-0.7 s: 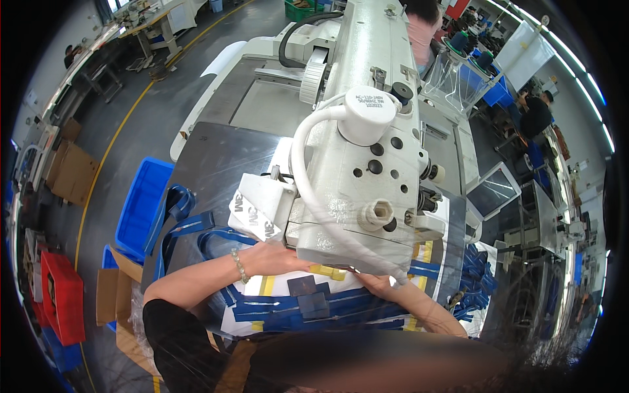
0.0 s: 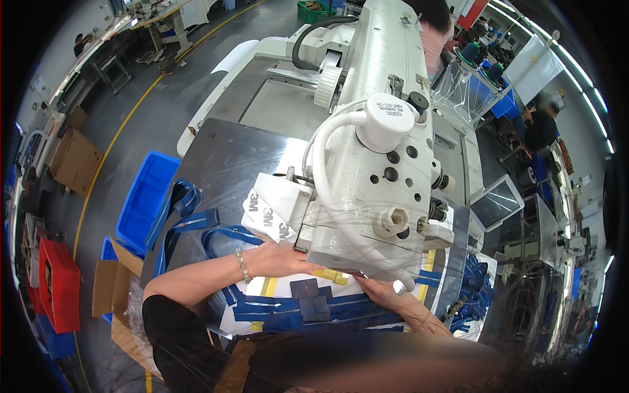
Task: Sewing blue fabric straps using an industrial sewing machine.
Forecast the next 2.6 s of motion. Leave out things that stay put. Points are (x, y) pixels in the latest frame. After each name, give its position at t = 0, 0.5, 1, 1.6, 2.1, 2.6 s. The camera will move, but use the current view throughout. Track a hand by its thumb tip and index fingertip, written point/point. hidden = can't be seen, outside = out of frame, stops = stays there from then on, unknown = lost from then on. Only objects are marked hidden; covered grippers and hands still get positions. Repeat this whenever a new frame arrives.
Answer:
right hand: (366, 287)/(357, 281) (364, 287)/(355, 280) (356, 288)/(349, 279) (350, 284)/(344, 268) (349, 284)/(337, 272) (346, 286)/(337, 274)

